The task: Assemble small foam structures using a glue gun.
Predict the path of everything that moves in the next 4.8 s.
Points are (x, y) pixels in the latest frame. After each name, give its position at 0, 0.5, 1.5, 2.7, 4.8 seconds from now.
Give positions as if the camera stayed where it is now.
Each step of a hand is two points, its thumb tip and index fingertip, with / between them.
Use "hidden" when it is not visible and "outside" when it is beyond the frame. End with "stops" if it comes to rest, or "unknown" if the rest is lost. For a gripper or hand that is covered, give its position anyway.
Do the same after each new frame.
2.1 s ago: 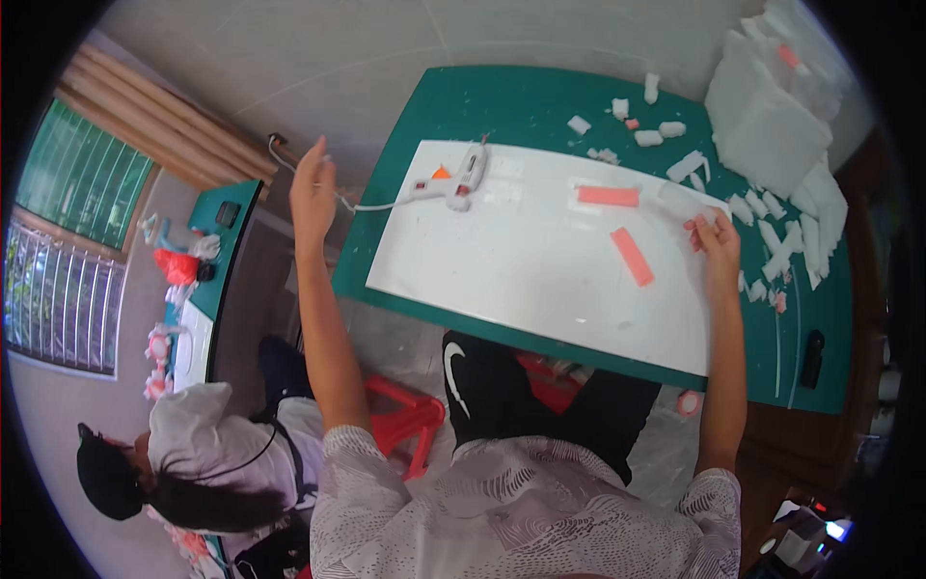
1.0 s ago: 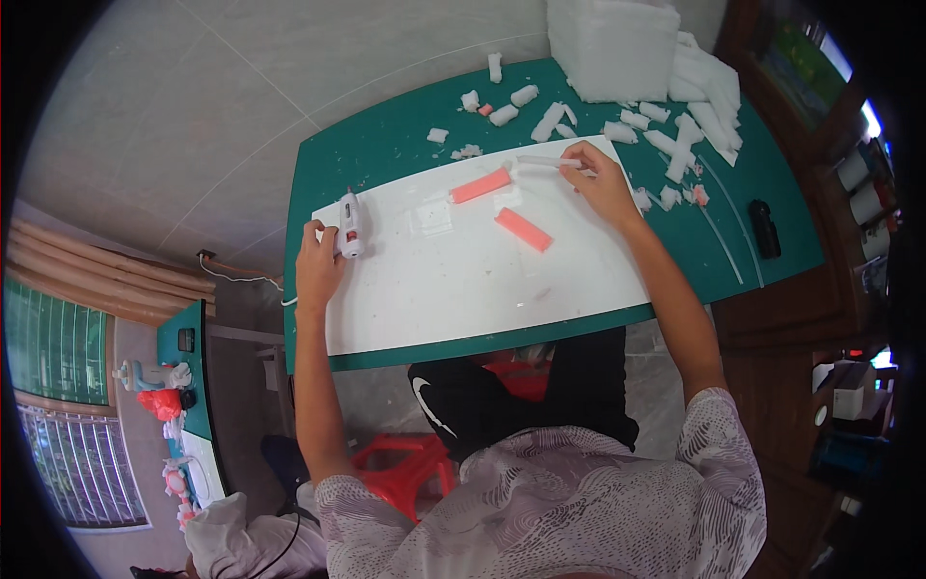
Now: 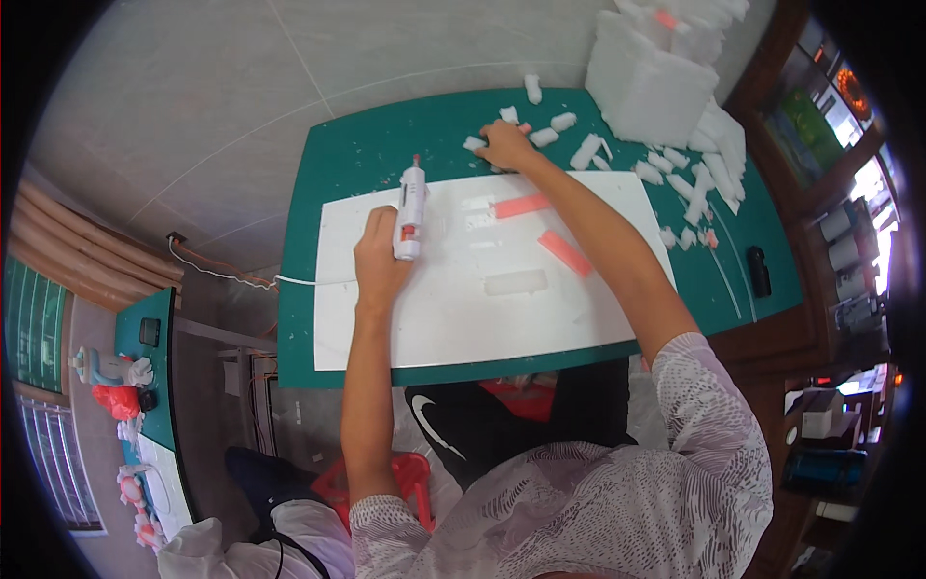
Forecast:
white hot glue gun: (409, 213) (401, 217) (404, 217) (454, 297) (473, 295)
white foam strip: (515, 282) (515, 282) (511, 282) (501, 248) (493, 249)
small white foam square: (473, 143) (496, 137) (545, 188) stops
left hand: (405, 232)/(398, 216) (400, 233)/(394, 216) (399, 236)/(395, 218) (442, 316)/(429, 299) (440, 314)/(445, 305)
right hand: (475, 150)/(480, 134) (507, 139)/(502, 132) (526, 275)/(527, 263) (502, 254)/(506, 246) (500, 258)/(505, 249)

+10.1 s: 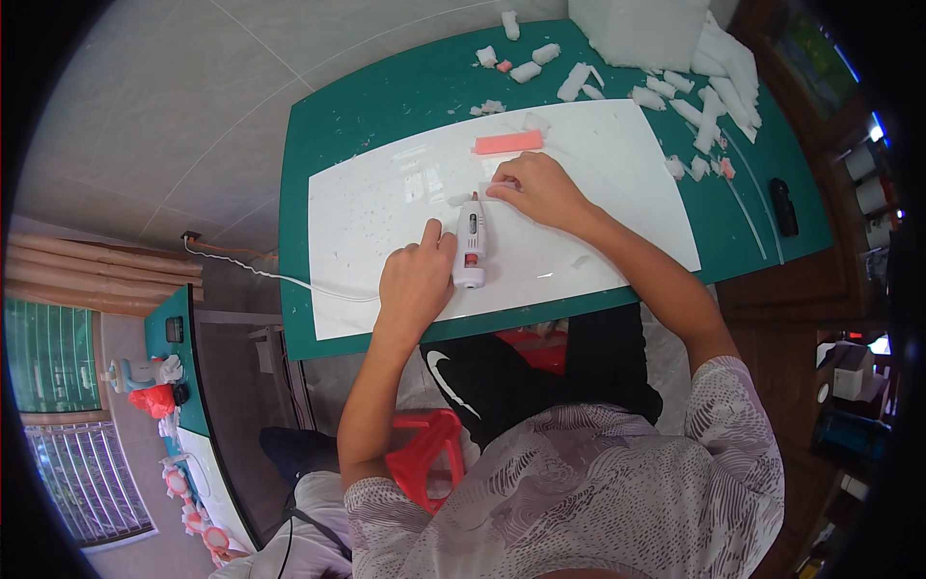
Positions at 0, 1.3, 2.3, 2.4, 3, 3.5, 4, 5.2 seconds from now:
white hot glue gun: (469, 243) (394, 202) (398, 205) (398, 205) (398, 205) (398, 205) (394, 206) (452, 279)
white foam strip: (489, 188) (490, 188) (548, 120) (553, 99) (637, 143) stops
small white foam offcut: hidden (461, 208) (406, 232) (405, 242) (467, 241) (530, 231) (542, 230) (559, 204)
left hand: (437, 265)/(439, 254) (387, 243)/(382, 213) (417, 234)/(413, 229) (415, 245)/(411, 237) (483, 249)/(468, 236) (507, 256)/(495, 233) (377, 246)/(377, 212) (436, 303)/(439, 277)
right hand: (491, 193)/(501, 188) (494, 188)/(500, 183) (539, 122)/(534, 113) (562, 109)/(556, 95) (599, 187)/(593, 164) (547, 235)/(539, 225) (558, 233)/(548, 220) (575, 209)/(556, 200)

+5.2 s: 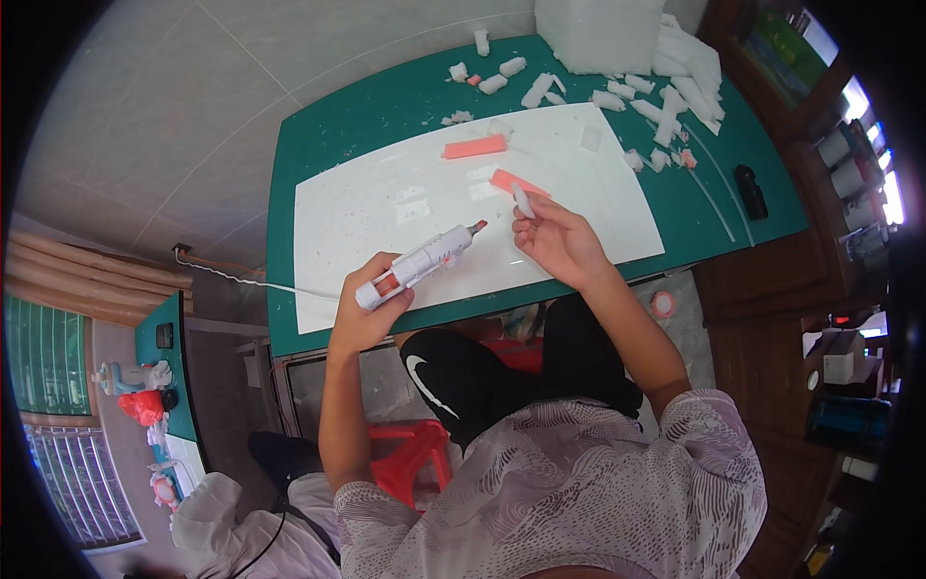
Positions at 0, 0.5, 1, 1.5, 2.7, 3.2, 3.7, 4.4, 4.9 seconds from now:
white hot glue gun: (417, 265) (413, 261) (410, 256) (411, 257) (410, 262) (407, 262) (412, 262) (374, 228) (377, 229)
small white foam offcut: (522, 201) (500, 223) (495, 230) (487, 230) (495, 219) (495, 221) (495, 220) (558, 193) (586, 195)
left hand: (407, 295)/(409, 271) (409, 293)/(417, 272) (408, 291)/(413, 264) (414, 286)/(411, 274) (412, 289)/(410, 276) (406, 295)/(409, 275) (409, 294)/(411, 279) (362, 256)/(359, 231) (466, 155)/(470, 136)
right hand: (535, 203)/(518, 196) (513, 224)/(501, 212) (508, 229)/(498, 219) (500, 230)/(491, 221) (508, 222)/(501, 213) (504, 224)/(499, 215) (504, 227)/(499, 216) (571, 198)/(563, 185) (604, 197)/(594, 184)

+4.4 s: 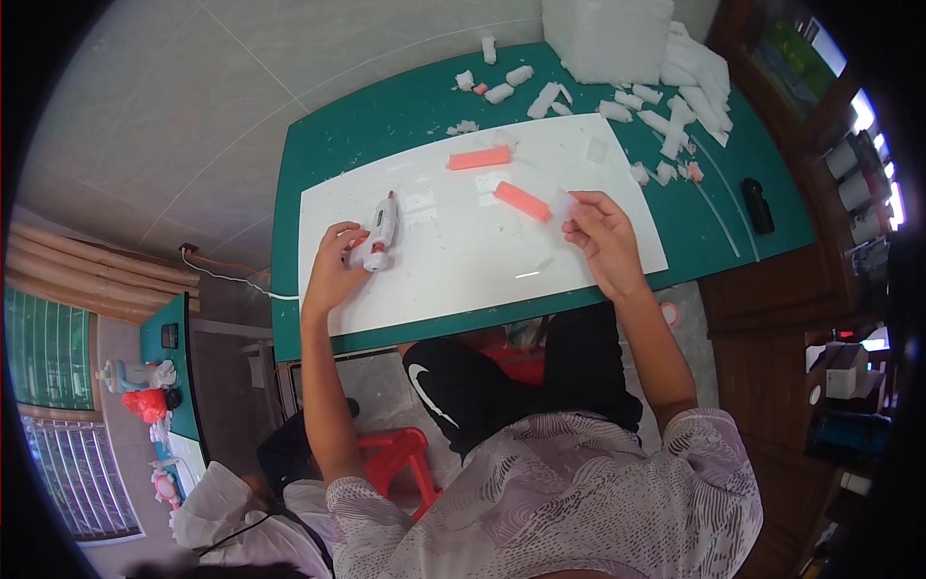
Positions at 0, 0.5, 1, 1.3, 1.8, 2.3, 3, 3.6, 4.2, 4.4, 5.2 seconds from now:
pink foam strip: (479, 158) (486, 156) (546, 194) (564, 223) (565, 227) (568, 233) (552, 208) (509, 181) stops
pink foam strip: (522, 201) (522, 201) (568, 192) (582, 243) stops
small white foam offcut: (563, 206) (593, 208) (614, 204) (597, 212) (596, 209) (596, 215) (579, 193) (524, 149) (522, 160) stops
left hand: (367, 263)/(364, 238) (472, 165)/(477, 146) (531, 212)/(527, 184) (557, 242)/(556, 206) (564, 239)/(564, 200) (569, 247)/(570, 208) (554, 227)/(556, 187) (507, 185)/(507, 160) (506, 195)/(509, 169) (507, 197)/(510, 171) (504, 189)/(493, 164)
right hand: (575, 212)/(568, 199) (609, 212)/(600, 197) (620, 213)/(614, 199) (604, 227)/(606, 203) (603, 227)/(608, 205) (604, 231)/(609, 213) (591, 207)/(591, 189) (538, 167)/(533, 154) (537, 176)/(532, 166) (538, 178)/(533, 167) (540, 175)/(531, 147)

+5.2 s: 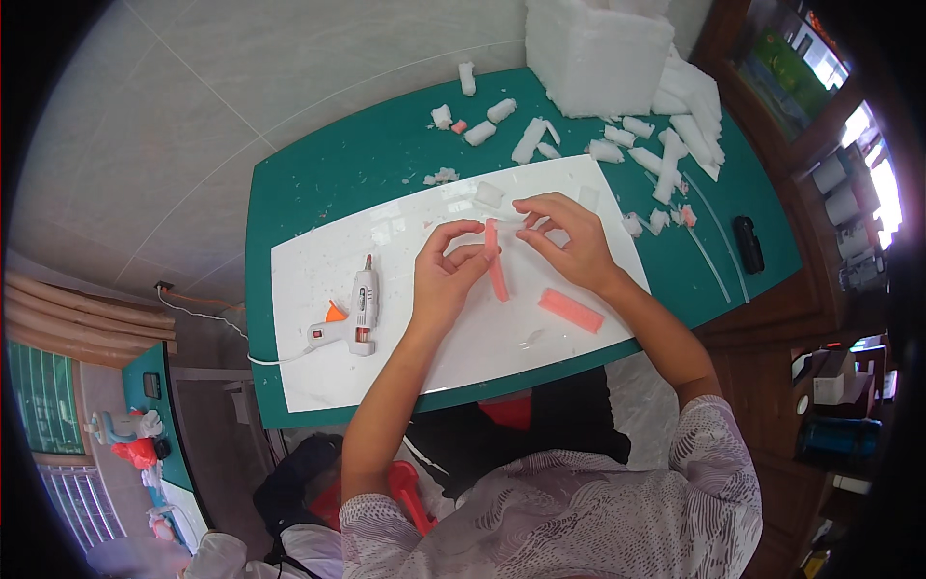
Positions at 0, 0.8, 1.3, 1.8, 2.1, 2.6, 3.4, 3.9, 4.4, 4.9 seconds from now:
white hot glue gun: (362, 310) (362, 310) (362, 310) (362, 310) (362, 310) (362, 310) (362, 310) (362, 310) (360, 304) (355, 369)
pink foam strip: (495, 259) (490, 239) (503, 232) (479, 228) (449, 275) (435, 279) stops
small white foam square: (489, 195) (489, 195) (489, 195) (489, 195) (489, 195) (491, 189) (517, 210) (538, 199) (534, 209) (471, 308)
small white foam offcut: (508, 227) (464, 219) (470, 221) (467, 197) (447, 244) (447, 250) (435, 250) stops
left hand: (488, 254)/(475, 224) (481, 248)/(460, 217) (453, 296)/(444, 273) (491, 254)/(491, 232) (441, 289)/(446, 270) (426, 303)/(432, 288) (408, 320)/(404, 300) (335, 345)/(335, 311) (332, 338)/(336, 298) (363, 386)/(353, 358)
right hand: (526, 236)/(517, 206) (523, 246)/(513, 217) (522, 240)/(521, 216) (520, 242)/(518, 224) (522, 221)/(524, 201) (495, 204)/(489, 179) (514, 205)/(502, 192) (538, 197)/(524, 185) (535, 207)/(527, 190) (486, 305)/(475, 291)

